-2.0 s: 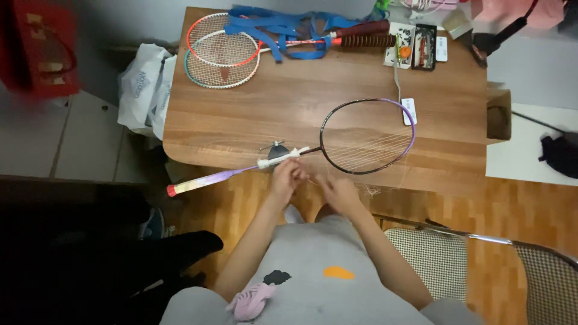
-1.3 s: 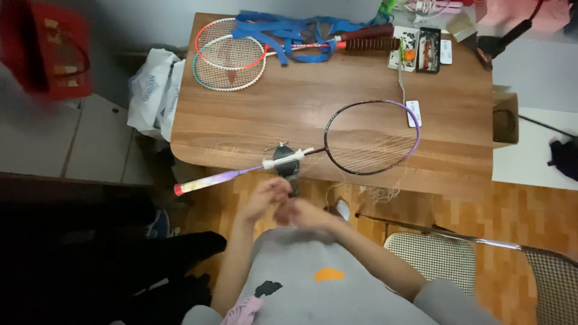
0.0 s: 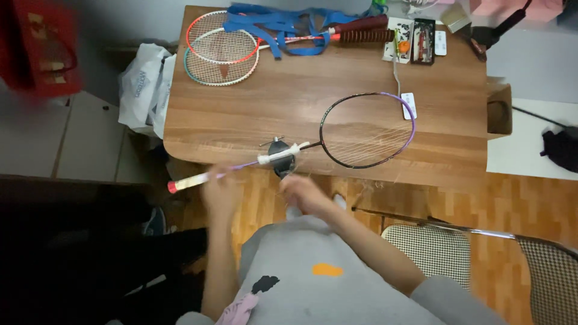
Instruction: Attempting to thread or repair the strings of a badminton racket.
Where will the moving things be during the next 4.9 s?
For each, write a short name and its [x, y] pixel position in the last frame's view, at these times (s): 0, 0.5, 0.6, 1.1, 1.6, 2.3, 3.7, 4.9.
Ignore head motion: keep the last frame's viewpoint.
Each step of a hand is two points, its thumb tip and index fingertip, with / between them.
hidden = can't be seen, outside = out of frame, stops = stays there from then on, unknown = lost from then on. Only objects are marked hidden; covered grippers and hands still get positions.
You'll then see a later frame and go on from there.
thin pale badminton string: [271, 177] [257, 161] [241, 161] [295, 176] [262, 180] [232, 166] [297, 170] [258, 165]
left hand: [229, 172]/[229, 168] [186, 164]/[187, 166] [154, 168]/[161, 169] [278, 187]/[285, 182] [152, 188]/[146, 178] [114, 193]/[126, 195] [283, 189]/[289, 185] [185, 161]/[184, 164]
right hand: [288, 187]/[284, 188] [308, 151]/[295, 148] [322, 146]/[312, 143] [259, 238]/[255, 238] [283, 181]/[275, 181] [308, 147]/[303, 143] [267, 254]/[256, 262] [290, 158]/[279, 157]

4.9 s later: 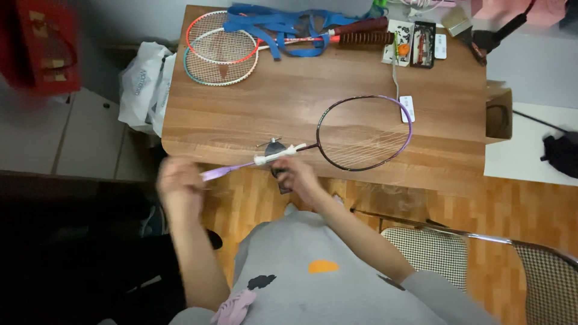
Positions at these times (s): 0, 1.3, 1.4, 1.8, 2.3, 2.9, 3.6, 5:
thin pale badminton string: [257, 168] [281, 186] [305, 178] [235, 164] [298, 177] [289, 174] [313, 164] [292, 185]
left hand: [183, 164]/[182, 166] [258, 185]/[265, 181] [288, 195]/[294, 194] [118, 195]/[107, 204] [291, 196]/[292, 197] [260, 189]/[260, 186] [306, 176]/[313, 176] [260, 204]/[264, 204]
right hand: [289, 161]/[279, 160] [255, 248]/[250, 247] [258, 251]/[248, 250] [319, 145]/[311, 146] [254, 251]/[251, 253] [314, 157]/[304, 152] [302, 182]/[295, 182] [274, 208]/[267, 202]

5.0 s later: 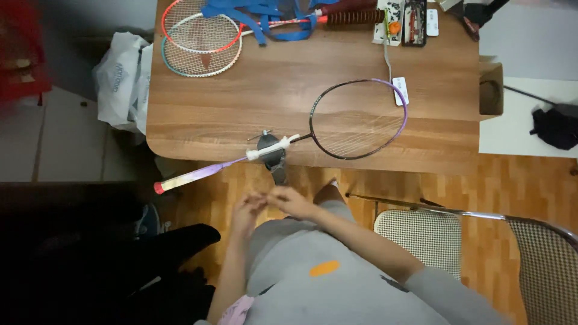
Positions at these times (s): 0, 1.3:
thin pale badminton string: [287, 177] [231, 176]
left hand: [256, 198]/[260, 198] [253, 182]/[254, 177]
right hand: [271, 201]/[263, 196] [401, 106]/[401, 103]

